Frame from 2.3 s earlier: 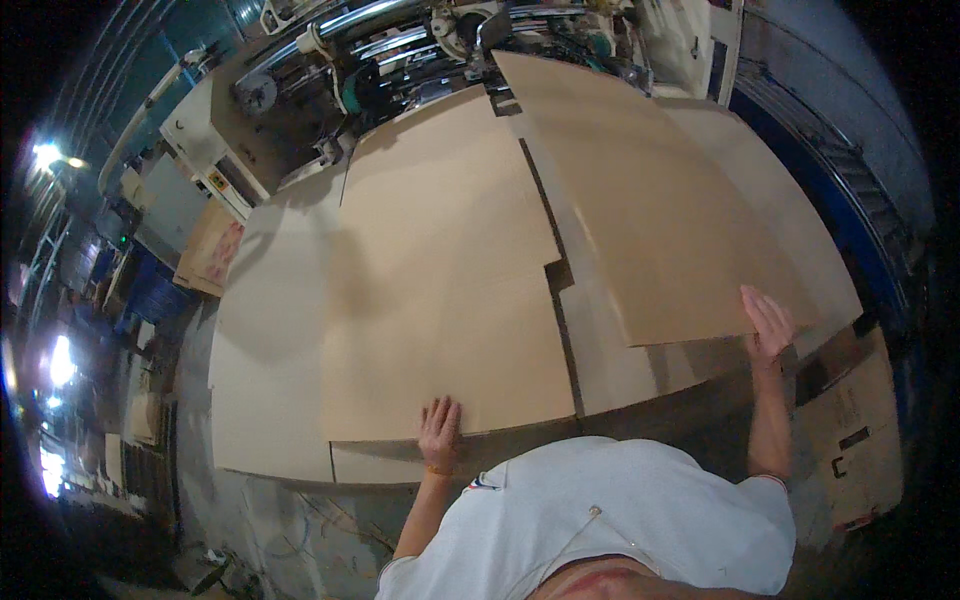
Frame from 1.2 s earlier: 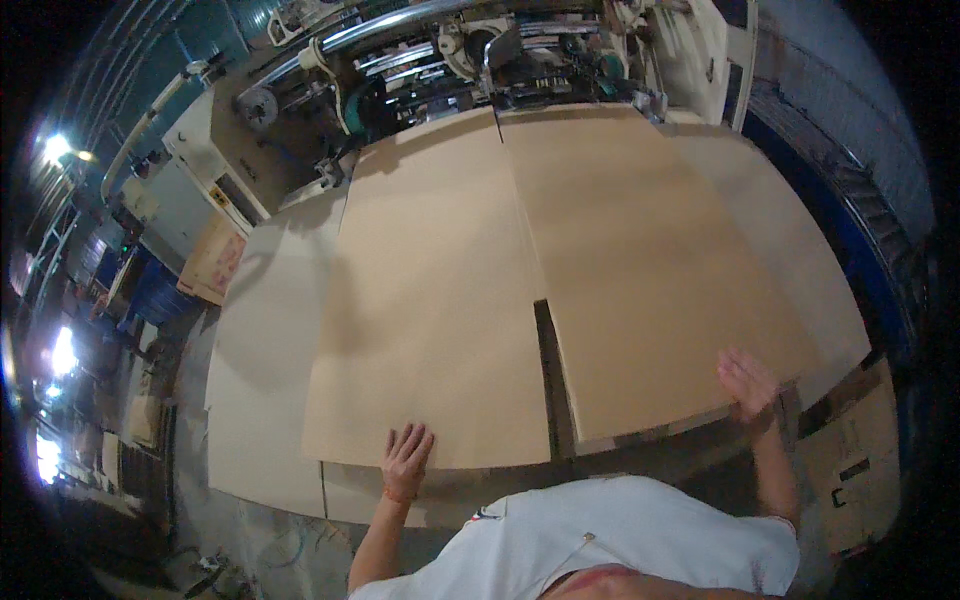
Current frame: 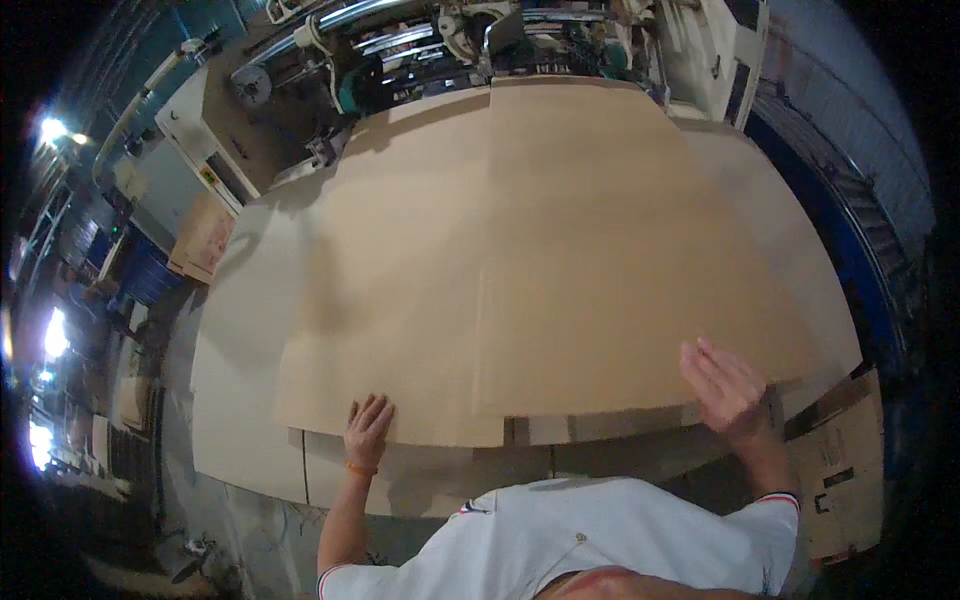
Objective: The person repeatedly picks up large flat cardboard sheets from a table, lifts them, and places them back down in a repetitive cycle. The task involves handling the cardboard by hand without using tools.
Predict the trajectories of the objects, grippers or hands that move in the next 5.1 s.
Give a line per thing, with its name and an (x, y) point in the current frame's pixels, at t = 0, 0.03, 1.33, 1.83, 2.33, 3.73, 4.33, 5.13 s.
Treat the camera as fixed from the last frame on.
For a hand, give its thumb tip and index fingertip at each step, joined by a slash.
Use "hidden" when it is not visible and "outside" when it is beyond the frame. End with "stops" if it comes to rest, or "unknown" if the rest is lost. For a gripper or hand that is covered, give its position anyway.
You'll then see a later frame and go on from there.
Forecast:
large brown slotted cardboard sheet: (502, 255) (500, 247) (503, 176) (513, 167) (505, 140) (462, 119) stops
left hand: (390, 417)/(396, 403) (391, 415)/(396, 402) (399, 372)/(398, 350) (407, 318)/(408, 307) (403, 240)/(411, 224) (358, 585)/(423, 562) unknown
right hand: (694, 375)/(686, 361) (693, 374)/(686, 361) (651, 341)/(659, 322) (646, 300)/(645, 288) (631, 210)/(627, 197) (606, 426)/(614, 407) (609, 444)/(615, 426) (609, 443)/(616, 426)

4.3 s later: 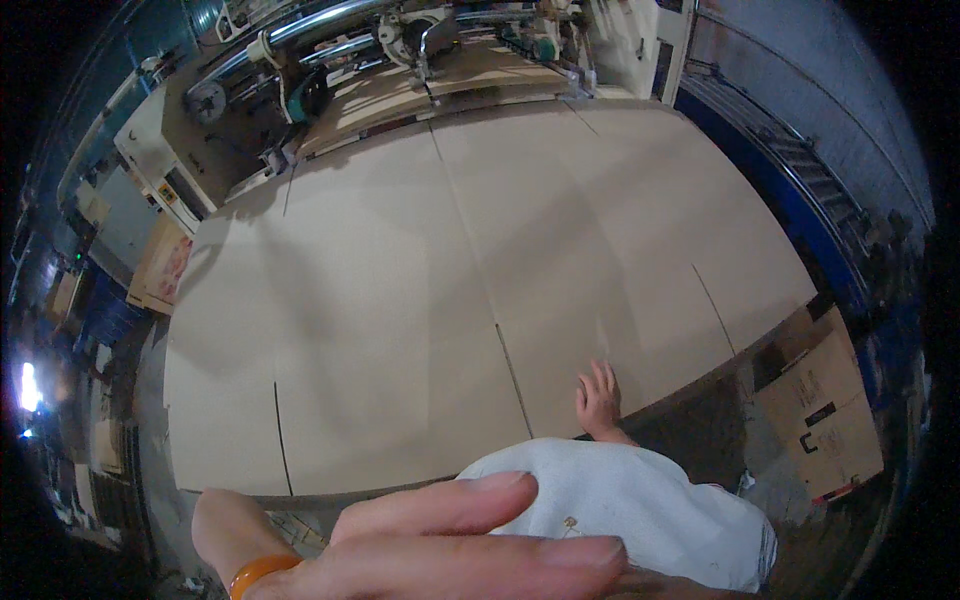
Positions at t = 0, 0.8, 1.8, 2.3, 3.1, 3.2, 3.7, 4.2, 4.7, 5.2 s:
large brown slotted cardboard sheet: (477, 277) (477, 277) (429, 284) (410, 293) (432, 305) (426, 298) (442, 271) (453, 270) (443, 285) (451, 282)
left hand: outside outside/(343, 530) (267, 461)/(260, 484) (228, 488)/(233, 480) (298, 489)/(282, 471) (335, 488)/(321, 462) (356, 469)/(346, 449) (287, 468)/(276, 452) (142, 425)/(131, 414) (142, 443)/(141, 434)
right hand: (580, 394)/(583, 376) (581, 394)/(584, 376) (667, 365)/(674, 367) (676, 354)/(670, 360) (568, 275)/(547, 283) (533, 222)/(503, 242) (437, 172)/(425, 191) (626, 289)/(634, 288) (754, 347)/(749, 345) (779, 314)/(769, 313)

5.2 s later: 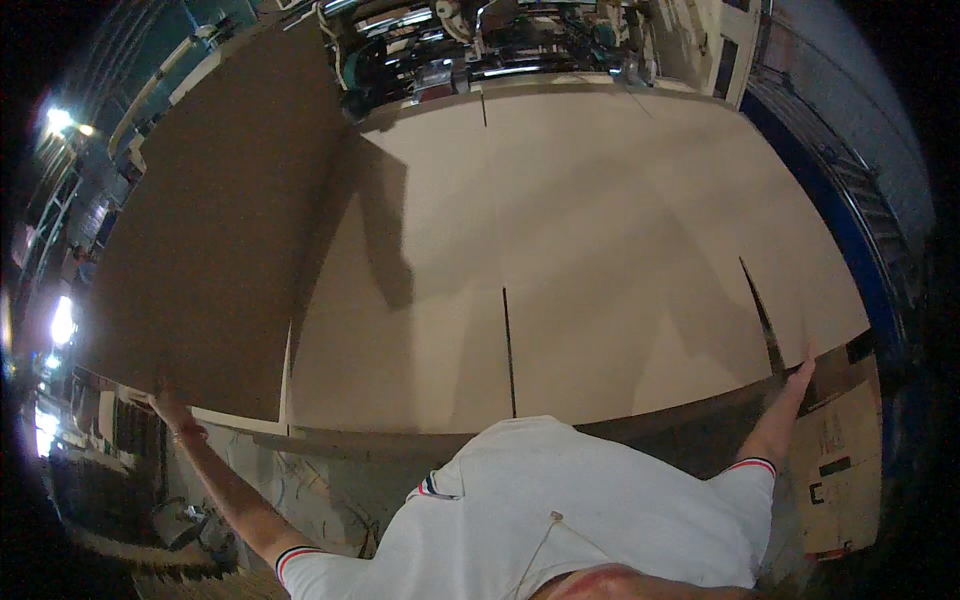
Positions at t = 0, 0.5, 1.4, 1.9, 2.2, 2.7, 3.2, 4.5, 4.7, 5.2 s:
large brown slotted cardboard sheet: (487, 255) (540, 244) (461, 192) (480, 199) (485, 203) (462, 132) (482, 135) (492, 100) stops
left hand: (163, 370)/(165, 362) (181, 349)/(180, 341) (279, 304)/(275, 295) (431, 365)/(438, 344) (433, 369)/(442, 348) (423, 298)/(428, 278) (417, 308)/(411, 281) (408, 226)/(410, 211) (405, 203)/(409, 186) (407, 162)/(412, 147)
right hand: (814, 341)/(804, 338) (806, 388)/(805, 381) (735, 308)/(739, 291) (659, 342)/(646, 312) (651, 352)/(635, 325) (683, 253)/(669, 233) (633, 298)/(645, 255) (630, 203)/(635, 188) (623, 174)/(624, 164) (605, 136)/(605, 120)

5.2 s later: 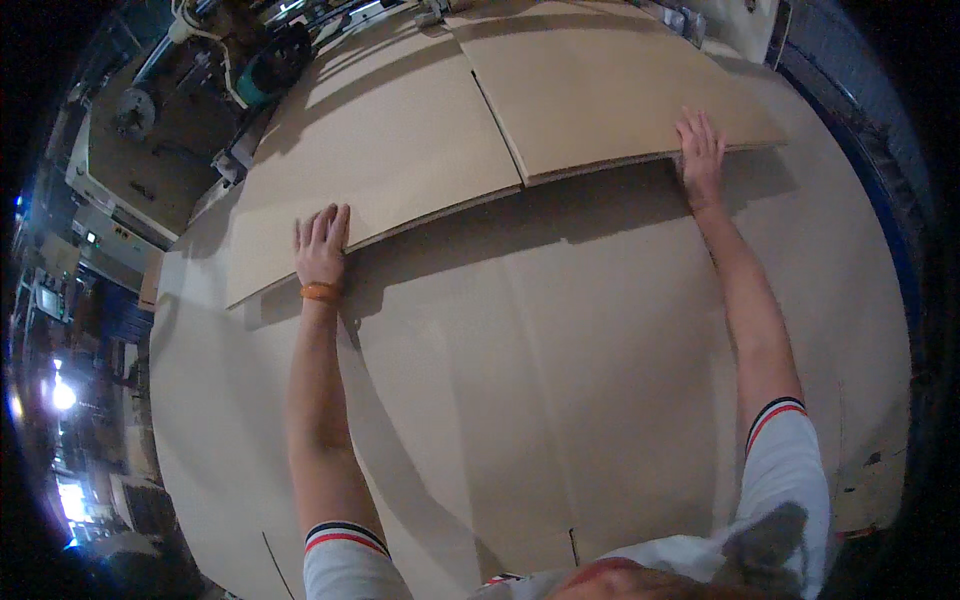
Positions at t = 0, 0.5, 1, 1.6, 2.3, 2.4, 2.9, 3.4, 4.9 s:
large brown slotted cardboard sheet: (483, 97) (429, 6) (429, 6) (429, 6) (429, 6) (429, 6) hidden hidden hidden
large brown slotted cardboard sheet: (525, 345) (525, 345) (525, 345) (525, 345) (457, 450) (441, 482) outside (503, 572) outside
left hand: (337, 230)/(339, 202) (385, 278)/(362, 246) (349, 508)/(317, 491) (269, 560)/(278, 566) (205, 588)/(210, 577) outside/(211, 595) outside outside (236, 571)/(224, 558)
right hand: (676, 142)/(680, 117) (675, 182)/(692, 149) (706, 407)/(707, 383) (763, 499)/(784, 490) (748, 482)/(764, 469) (743, 480)/(766, 467) (689, 429)/(599, 436) (493, 322)/(459, 322) unknown

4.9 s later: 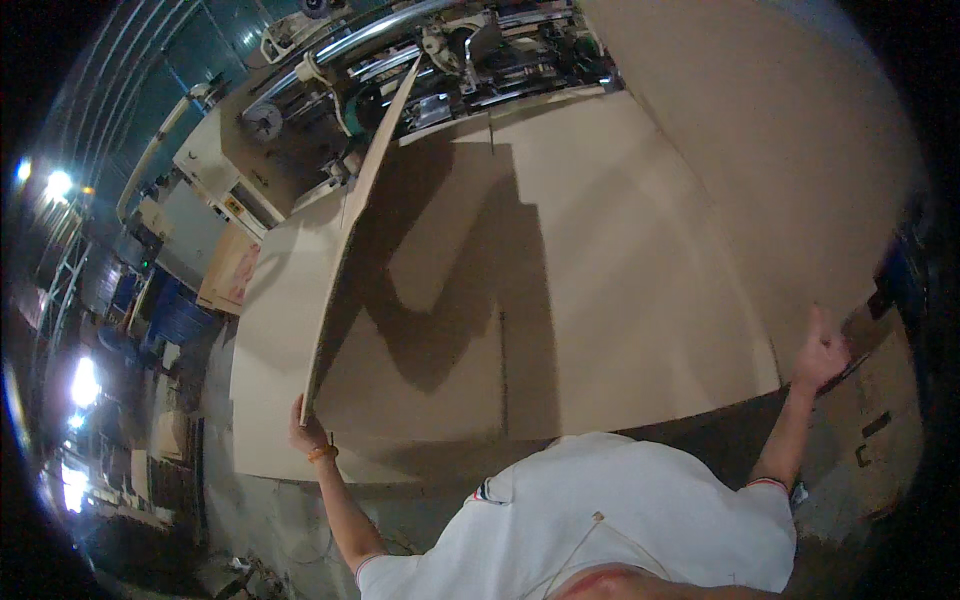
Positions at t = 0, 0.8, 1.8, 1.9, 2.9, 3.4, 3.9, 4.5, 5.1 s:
large brown slotted cardboard sheet: (518, 277) (515, 247) (490, 174) (494, 175) (482, 131) (492, 124) (421, 106) stops
large brown slotted cardboard sheet: (274, 345) (274, 345) (274, 345) (274, 345) (274, 345) (274, 345) (274, 345) (274, 345) (385, 336)
left hand: (304, 408)/(298, 396) (460, 410)/(468, 392) (445, 339)/(444, 315) (448, 347)/(447, 323) (424, 271)/(426, 258) (404, 203)/(410, 188) (428, 224)/(432, 205) (344, 453)/(338, 470) (295, 476)/(305, 474)
right hand: (819, 315)/(826, 308) (671, 370)/(649, 343) (652, 288)/(646, 259) (648, 305)/(646, 272) (637, 219)/(638, 198) (598, 149)/(590, 133) (574, 176)/(563, 160) (662, 366)/(665, 351) (722, 364)/(733, 362)

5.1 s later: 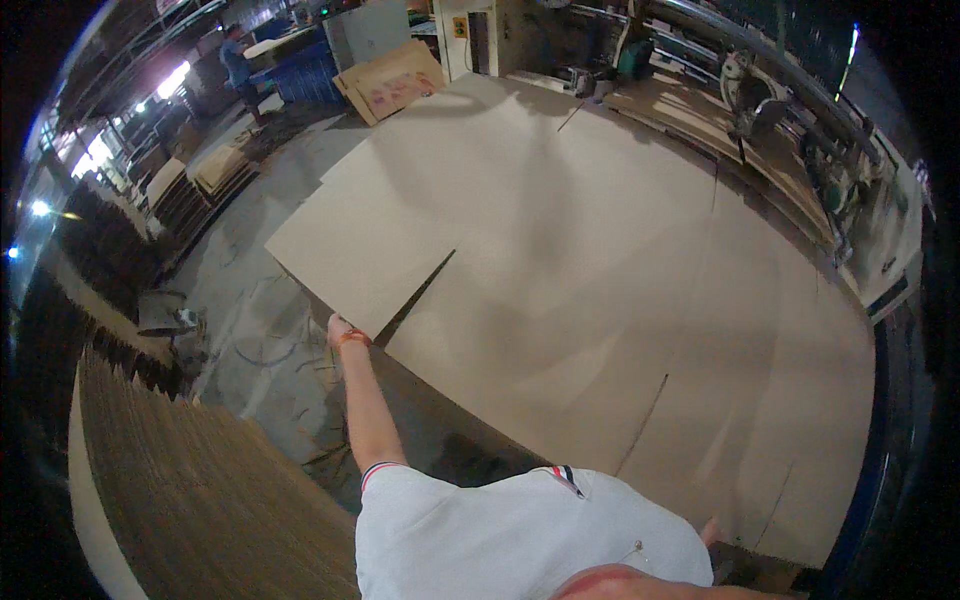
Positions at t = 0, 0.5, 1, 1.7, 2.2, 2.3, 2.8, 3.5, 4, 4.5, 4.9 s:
large brown slotted cardboard sheet: (585, 285) (614, 287) (661, 333) (672, 321) (677, 325) (678, 321) (686, 339) (732, 358) (733, 387) (717, 351) (734, 334)
left hand: (332, 305)/(340, 309) (314, 251)/(319, 247) (403, 368)/(407, 343) (476, 405)/(496, 381) (432, 358)/(432, 331) (426, 351)/(422, 324) (369, 320)/(366, 303) (385, 307)/(383, 292) (434, 331)/(427, 305) (429, 273)/(423, 267) (461, 280)/(456, 266)
right hand: (715, 510)/(719, 516) (717, 507)/(714, 511) (719, 448)/(724, 446) (721, 244)/(698, 246) (758, 429)/(763, 431) (757, 514)/(758, 520) (772, 586)/(773, 577) (789, 594)/(789, 591) outside (777, 536)/(787, 531) (807, 506)/(820, 486)

